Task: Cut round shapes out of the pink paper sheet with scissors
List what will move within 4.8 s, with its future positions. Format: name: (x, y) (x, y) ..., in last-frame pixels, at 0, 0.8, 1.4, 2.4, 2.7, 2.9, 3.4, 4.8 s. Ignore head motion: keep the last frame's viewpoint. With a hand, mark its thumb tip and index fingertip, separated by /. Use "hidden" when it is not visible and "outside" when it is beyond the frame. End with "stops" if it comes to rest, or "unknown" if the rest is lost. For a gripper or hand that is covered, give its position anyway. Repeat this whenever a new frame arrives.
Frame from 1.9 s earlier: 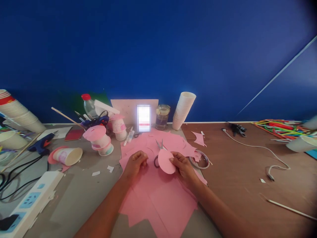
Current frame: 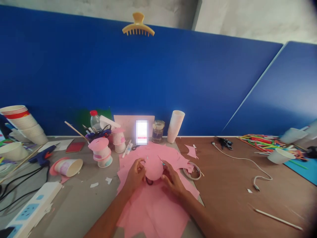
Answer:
pink paper circle: (154, 168) (142, 164) (144, 162) (144, 161) (145, 160) (146, 160) (146, 161) (143, 161)
white marker with blue band: (161, 162) (162, 163) hidden (171, 169) stops
left hand: (146, 167)/(145, 160) (136, 163)/(137, 161) (136, 161)/(136, 157) (140, 160)/(139, 163) (139, 160)/(138, 167) (139, 160)/(138, 167) (139, 160)/(137, 168) (136, 159)/(135, 167)
right hand: (162, 175)/(162, 162) (167, 167)/(164, 163) (155, 163)/(157, 157) (151, 157)/(151, 153) (152, 157)/(153, 153) (152, 157)/(153, 153) (153, 157)/(154, 153) (154, 156)/(149, 156)

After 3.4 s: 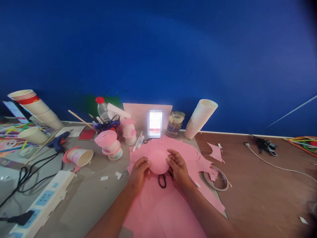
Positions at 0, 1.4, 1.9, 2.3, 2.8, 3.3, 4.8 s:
pink paper circle: (158, 161) (155, 161) (156, 161) (157, 159) (158, 159) (158, 160) (140, 152)
right hand: (168, 158)/(168, 151) (170, 159)/(163, 157) (162, 162)/(161, 161) (165, 159)/(166, 153) (166, 159)/(168, 152) (167, 159)/(168, 152) (173, 170)/(173, 166)

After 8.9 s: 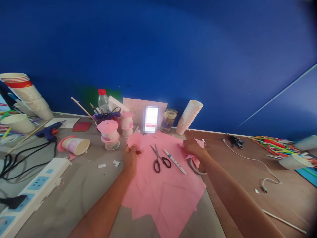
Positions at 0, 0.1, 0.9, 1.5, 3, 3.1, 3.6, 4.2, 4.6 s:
pink paper circle: (136, 141) (137, 142) (139, 141) (139, 142) (140, 141) (140, 141) (137, 140) (145, 143) (144, 140)
black-handled scissors: (158, 157) (158, 157) (158, 157) (160, 159) (166, 149) (170, 145) (164, 151) (163, 155) (162, 155)
large jagged pink paper offcut: (187, 151) (189, 153) (163, 139) (169, 139) stops
left hand: (137, 146)/(137, 146) (137, 146)/(137, 146) (138, 146)/(139, 145) (139, 147)/(138, 148) (141, 146)/(140, 146) (141, 145)/(141, 145) (138, 145)/(138, 144) (146, 147)/(146, 150) (144, 146)/(144, 151)

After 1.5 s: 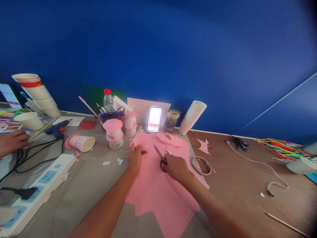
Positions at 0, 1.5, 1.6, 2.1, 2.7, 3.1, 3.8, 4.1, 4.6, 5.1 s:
black-handled scissors: (162, 158) (169, 148) (173, 144) (167, 150) (165, 154) (165, 154) (160, 160) stops
left hand: (141, 146)/(141, 147) (144, 144)/(143, 145) (144, 144)/(144, 144) (141, 144)/(141, 143) (149, 146)/(149, 149) (147, 145)/(147, 150) (146, 144)/(146, 150) (147, 145)/(146, 150) stops
right hand: (166, 164)/(167, 162) (175, 151)/(165, 147) (175, 150)/(168, 144) (165, 159)/(161, 151) (163, 160)/(161, 153) (164, 160)/(160, 155) (160, 168)/(156, 162) stops

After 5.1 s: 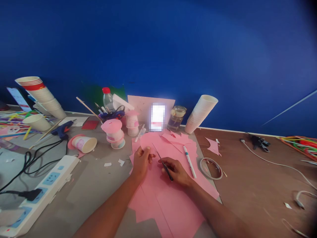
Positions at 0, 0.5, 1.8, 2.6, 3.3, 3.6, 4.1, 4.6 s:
pink paper circle: (148, 141) (148, 142) (148, 141) (147, 141) (147, 141) (146, 141) (141, 138) (151, 144)
black-handled scissors: (162, 162) (162, 161) (161, 161) (161, 161) (160, 160) (160, 160) (161, 161) (168, 151)
left hand: (149, 147)/(150, 152) (149, 147)/(149, 152) (149, 147)/(149, 153) (148, 146)/(149, 152) (148, 146)/(148, 152) (148, 146)/(148, 152) (142, 144)/(144, 150) (149, 148)/(149, 153)
right hand: (161, 169)/(159, 164) (162, 169)/(159, 164) (161, 168)/(158, 163) (161, 167)/(158, 163) (162, 167)/(158, 163) (163, 168)/(159, 164) (162, 170)/(159, 165) (172, 159)/(172, 154)

